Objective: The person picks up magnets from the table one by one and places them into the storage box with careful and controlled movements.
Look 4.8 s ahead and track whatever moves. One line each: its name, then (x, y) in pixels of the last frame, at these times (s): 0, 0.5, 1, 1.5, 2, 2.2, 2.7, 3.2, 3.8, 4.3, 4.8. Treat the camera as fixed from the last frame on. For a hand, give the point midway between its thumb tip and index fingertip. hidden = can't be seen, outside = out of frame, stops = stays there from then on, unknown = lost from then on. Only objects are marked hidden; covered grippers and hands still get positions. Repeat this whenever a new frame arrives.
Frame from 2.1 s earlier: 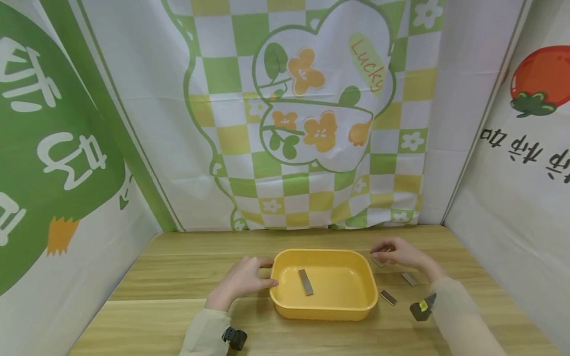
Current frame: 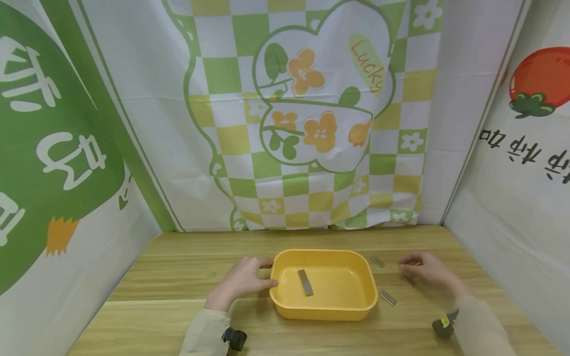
right hand: (389, 264) (394, 268) (395, 273) (397, 277) stops

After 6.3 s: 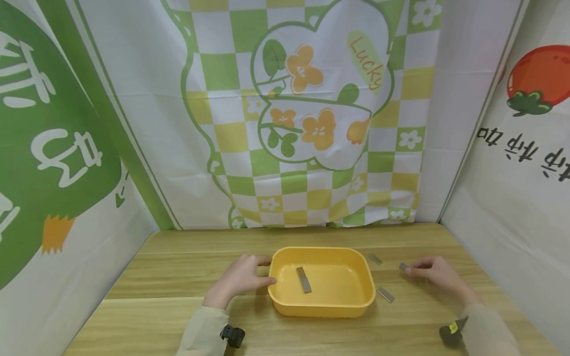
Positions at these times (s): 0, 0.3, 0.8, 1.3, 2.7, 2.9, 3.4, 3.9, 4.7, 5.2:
flat gray metal bar magnet: (403, 267) (402, 266) (401, 264) (399, 263) (386, 257) (383, 257) (378, 256) (371, 255) (361, 253) (356, 253)
right hand: (396, 269) (395, 267) (393, 265) (392, 263) (379, 257) (377, 257) (371, 256) (365, 254) (355, 252) (350, 252)

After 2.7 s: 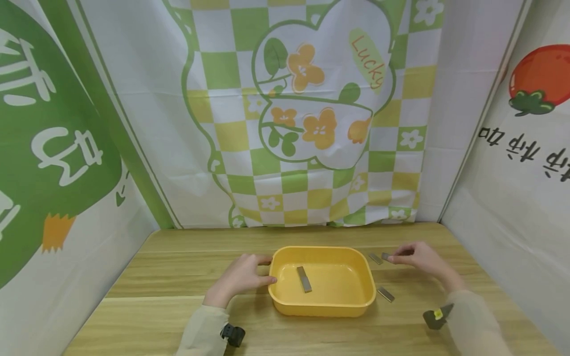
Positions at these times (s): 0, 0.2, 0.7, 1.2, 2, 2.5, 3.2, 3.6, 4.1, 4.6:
flat gray metal bar magnet: (387, 257) (384, 257) (378, 256) (371, 255) (362, 253) (356, 253) (347, 253) (344, 252) (340, 254) (336, 254)
right hand: (380, 257) (377, 256) (371, 255) (365, 254) (356, 252) (350, 252) (342, 251) (338, 250) (334, 251) (331, 252)

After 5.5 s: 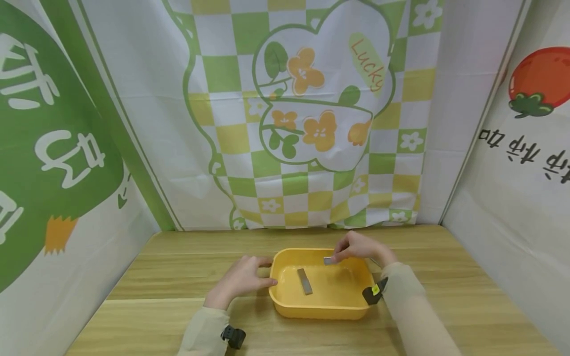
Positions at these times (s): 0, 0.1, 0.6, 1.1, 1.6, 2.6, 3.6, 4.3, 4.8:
flat gray metal bar magnet: (330, 260) (329, 261) (329, 264) (327, 267) (327, 273) (318, 287) stops
right hand: (325, 258) (325, 259) (324, 261) (323, 264) (323, 268) (332, 256) (344, 250) (354, 252) (361, 257)

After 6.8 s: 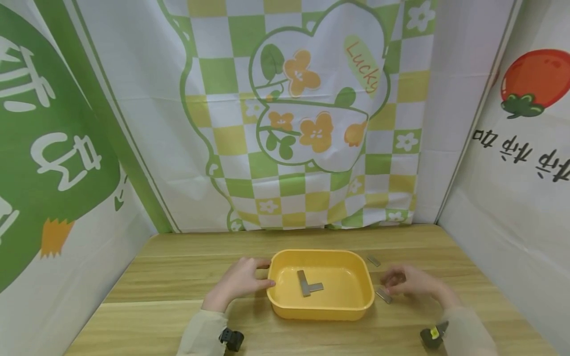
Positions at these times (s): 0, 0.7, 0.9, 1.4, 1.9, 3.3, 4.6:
right hand: (373, 282) (377, 288) (377, 289) (375, 292) (377, 292) (379, 293) (384, 285)

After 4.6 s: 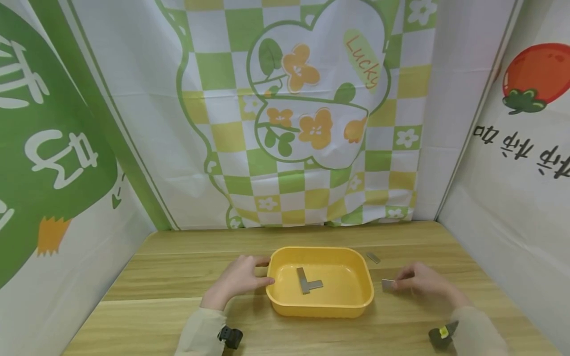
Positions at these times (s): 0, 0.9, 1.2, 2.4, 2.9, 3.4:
flat gray metal bar magnet: (388, 284) (389, 276) (389, 273) (378, 262) (369, 259) (363, 257)
right hand: (384, 282) (384, 275) (383, 273) (372, 260) (364, 256) (358, 255)

